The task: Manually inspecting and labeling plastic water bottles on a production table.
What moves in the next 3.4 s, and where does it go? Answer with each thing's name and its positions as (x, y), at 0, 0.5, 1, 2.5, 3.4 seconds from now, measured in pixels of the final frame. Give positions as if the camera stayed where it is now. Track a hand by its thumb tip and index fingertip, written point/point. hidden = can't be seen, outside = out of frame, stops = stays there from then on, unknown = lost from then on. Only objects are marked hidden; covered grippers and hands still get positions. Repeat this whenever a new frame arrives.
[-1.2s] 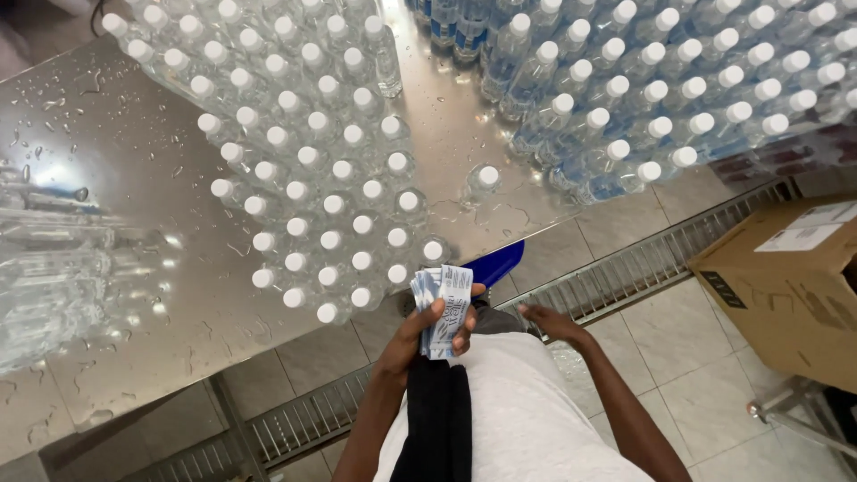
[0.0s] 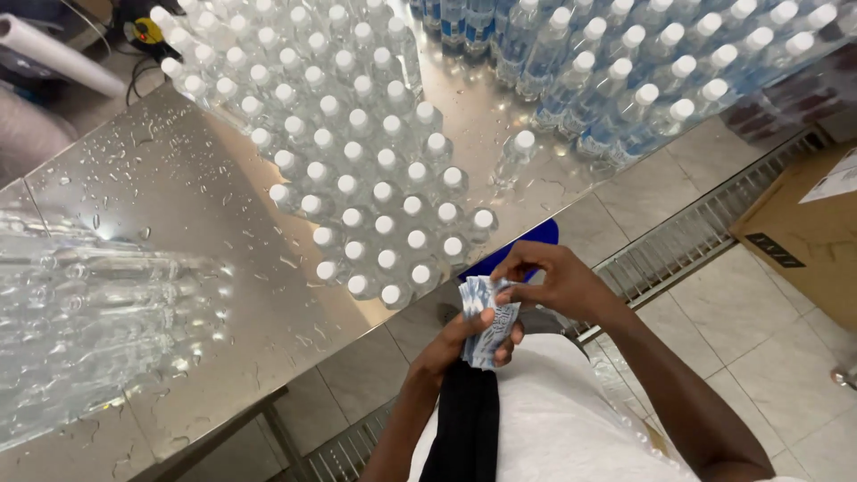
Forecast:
stack of blue-white labels: (487, 321) (505, 294) (502, 279) (465, 273) (455, 286)
single blue-white sleeve label: hidden (541, 263) (525, 141) (506, 167) (484, 37)
clear water bottle with white cap: (513, 159) (513, 159) (513, 159) (510, 161) (485, 22)
left hand: (493, 306)/(517, 306) (512, 281)/(538, 278) (504, 269)/(527, 250) (462, 262)/(486, 241) (451, 276)/(477, 250)
right hand: (498, 298)/(496, 271) (546, 243)/(548, 226) (533, 123)/(539, 116) (510, 186)/(524, 124) (507, 96)/(492, 86)

